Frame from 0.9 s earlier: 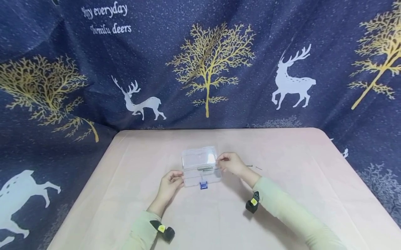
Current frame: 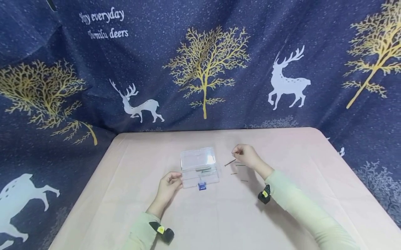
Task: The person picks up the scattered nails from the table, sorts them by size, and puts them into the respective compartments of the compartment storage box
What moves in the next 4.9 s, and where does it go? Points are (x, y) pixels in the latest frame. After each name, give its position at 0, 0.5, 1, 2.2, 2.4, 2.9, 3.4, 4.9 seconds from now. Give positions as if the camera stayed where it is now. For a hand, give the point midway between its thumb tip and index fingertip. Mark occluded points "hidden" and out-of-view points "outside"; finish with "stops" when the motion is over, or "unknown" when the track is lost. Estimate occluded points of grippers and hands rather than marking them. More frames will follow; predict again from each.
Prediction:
long metal nail: (230, 162) (230, 162) (228, 164) (230, 160) (232, 160) (231, 162) (222, 165) (207, 168)
right hand: (233, 155) (233, 160) (229, 162) (233, 162) (234, 162) (234, 162) (225, 164) (209, 165)

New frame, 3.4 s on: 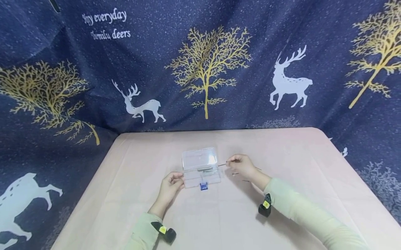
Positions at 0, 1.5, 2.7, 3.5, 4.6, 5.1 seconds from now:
long metal nail: (224, 165) (208, 168) hidden hidden hidden hidden
right hand: (226, 164) (210, 165) (242, 163) (250, 168) (249, 170) (247, 165)

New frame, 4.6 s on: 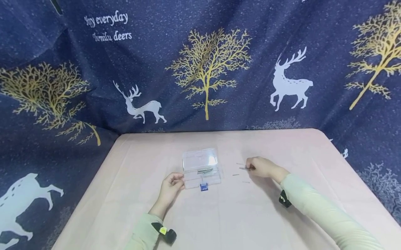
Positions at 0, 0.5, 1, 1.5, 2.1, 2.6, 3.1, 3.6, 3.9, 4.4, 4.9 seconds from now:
long metal nail: (245, 168) (243, 166) (238, 166) (227, 166) (213, 164) (207, 168) hidden hidden hidden hidden hidden
right hand: (249, 171) (248, 165) (244, 164) (233, 163) (218, 166) (214, 166) (223, 169) (235, 172) (239, 175) (247, 182) (249, 183)

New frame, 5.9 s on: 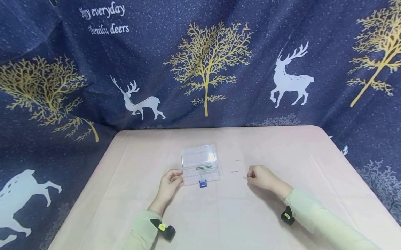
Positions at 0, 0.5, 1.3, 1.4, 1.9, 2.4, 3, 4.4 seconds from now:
short metal nail: (246, 178) (247, 174) (232, 171) (230, 171) (219, 171) (214, 171) hidden hidden
right hand: (249, 180) (250, 176) (236, 173) (233, 173) (222, 172) (217, 172) (222, 158) (241, 160)

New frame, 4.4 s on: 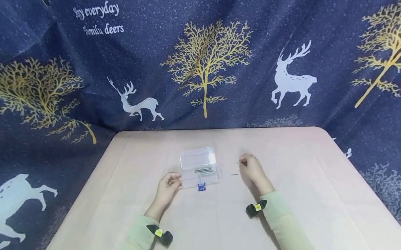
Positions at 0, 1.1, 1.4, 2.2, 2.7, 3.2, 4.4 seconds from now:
short metal nail: (238, 163) (237, 165) (238, 166) (237, 162) (232, 162) (224, 166) (214, 174)
right hand: (240, 163) (239, 166) (240, 164) (239, 165) (233, 163) (226, 169) (215, 176)

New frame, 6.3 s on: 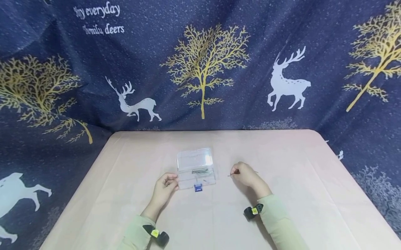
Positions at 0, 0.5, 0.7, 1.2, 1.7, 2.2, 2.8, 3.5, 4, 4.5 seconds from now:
short metal nail: (231, 175) (230, 176) (231, 175) (233, 173) (227, 172) (222, 170) (213, 173) (209, 178) stops
right hand: (232, 177) (232, 177) (232, 176) (234, 174) (228, 172) (225, 171) (215, 173) (216, 173) (232, 168) (247, 168)

